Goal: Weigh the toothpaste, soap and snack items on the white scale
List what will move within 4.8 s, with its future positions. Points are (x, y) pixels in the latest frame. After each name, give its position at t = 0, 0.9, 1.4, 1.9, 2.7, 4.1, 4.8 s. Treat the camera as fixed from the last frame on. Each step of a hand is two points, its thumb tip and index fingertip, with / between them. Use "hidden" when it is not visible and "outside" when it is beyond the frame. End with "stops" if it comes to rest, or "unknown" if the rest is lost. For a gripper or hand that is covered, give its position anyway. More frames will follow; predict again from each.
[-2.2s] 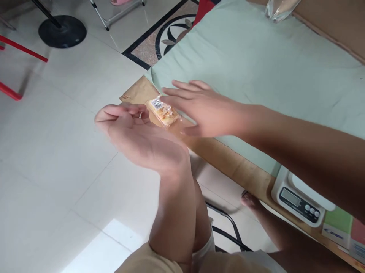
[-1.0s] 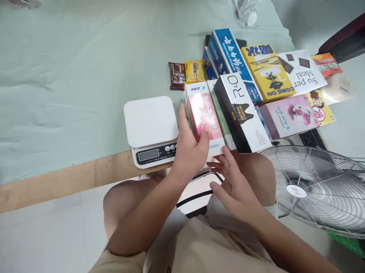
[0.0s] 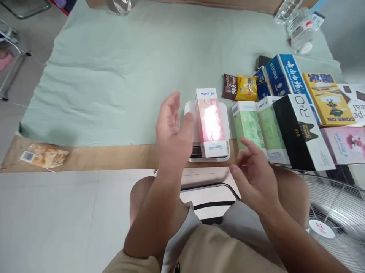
pink toothpaste box: (210, 123) (73, 135) (54, 144) (43, 143) stops
green toothpaste box: (249, 129) (249, 129) (249, 129) (249, 129) (249, 121) (212, 118) (208, 122)
left hand: (190, 113)/(184, 96) outside unknown
right hand: (227, 162)/(232, 136) (98, 159)/(73, 140) (66, 167)/(44, 151) (70, 178)/(30, 162) (248, 181)/(253, 158) (225, 142)/(239, 151) (209, 145)/(216, 127)

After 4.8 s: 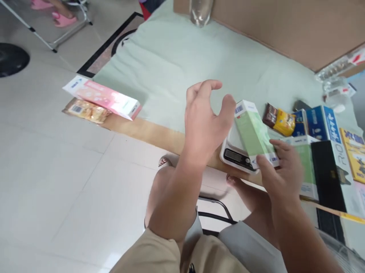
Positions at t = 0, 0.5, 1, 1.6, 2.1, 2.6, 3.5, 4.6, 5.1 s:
green toothpaste box: (255, 135) (112, 82) (101, 94) (102, 91) stops
black and silver R&O toothpaste box: (334, 174) (334, 174) (334, 174) (334, 174) (334, 174) (334, 174) (277, 130) (162, 147) (141, 133)
right hand: (255, 154)/(263, 142) (127, 110)/(119, 89) (100, 115)/(101, 99) (92, 96)/(99, 75) (251, 164)/(246, 163) unknown

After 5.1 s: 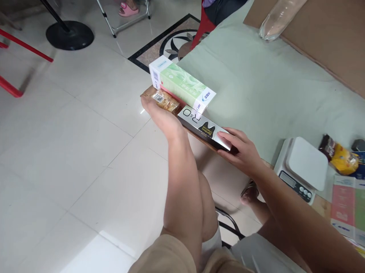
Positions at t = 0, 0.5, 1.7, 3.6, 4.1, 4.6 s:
black and silver R&O toothpaste box: (205, 130) (205, 122) stops
green toothpaste box: (359, 212) (359, 212) outside (234, 127) (229, 123) (248, 124)
right hand: (218, 149)/(215, 134) (237, 162)/(245, 139) unknown

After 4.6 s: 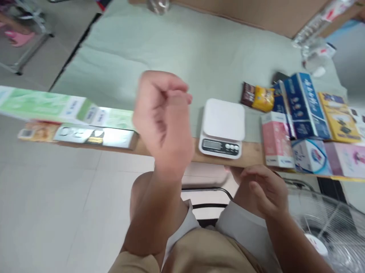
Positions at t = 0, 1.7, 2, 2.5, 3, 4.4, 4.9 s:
pink toothpaste box: (277, 140) (277, 140) (227, 114) (190, 153) (158, 148) (175, 142) (175, 142)
blue and white Safeguard soap box: (311, 156) (311, 156) (311, 156) (311, 156) (311, 156) (311, 156) (305, 150)
left hand: (169, 93)/(185, 102) (229, 100)/(241, 102) (187, 93)/(214, 102) outside/(38, 104) unknown
right hand: (248, 181)/(243, 175) (237, 148)/(252, 119) (220, 137)/(228, 115) (217, 166)/(208, 151) (186, 158)/(172, 152) (309, 175)/(311, 199) (332, 174)/(322, 193)

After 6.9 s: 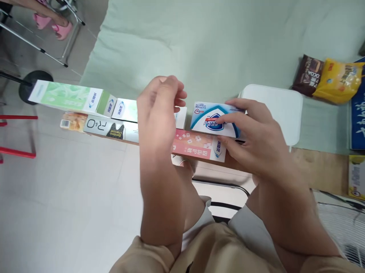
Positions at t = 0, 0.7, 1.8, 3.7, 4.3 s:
pink toothpaste box: (194, 145) (194, 145) (191, 144) (213, 143) (213, 143)
blue and white Safeguard soap box: (216, 121) (209, 122) (199, 118) stops
yellow and white Safeguard soap box: (358, 177) (358, 177) (358, 177) (351, 155) (232, 121)
left hand: (172, 77)/(180, 93) (189, 86)/(193, 95) (178, 81)/(161, 109) (340, 173)/(356, 117) (220, 125)/(211, 104)
right hand: (222, 133)/(216, 121) (227, 123)/(223, 115) (207, 155)/(201, 130) outside (254, 115)/(247, 103)

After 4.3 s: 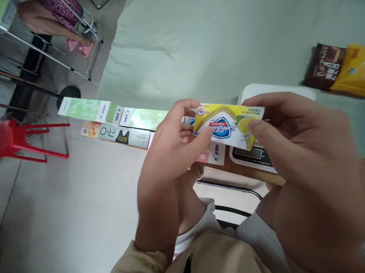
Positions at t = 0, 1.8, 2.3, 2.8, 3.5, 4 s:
yellow and white Safeguard soap box: (228, 126) (210, 121) stops
blue Yunnan Baiyao toothpaste box: hidden hidden hidden (186, 46) (138, 97) (107, 139)

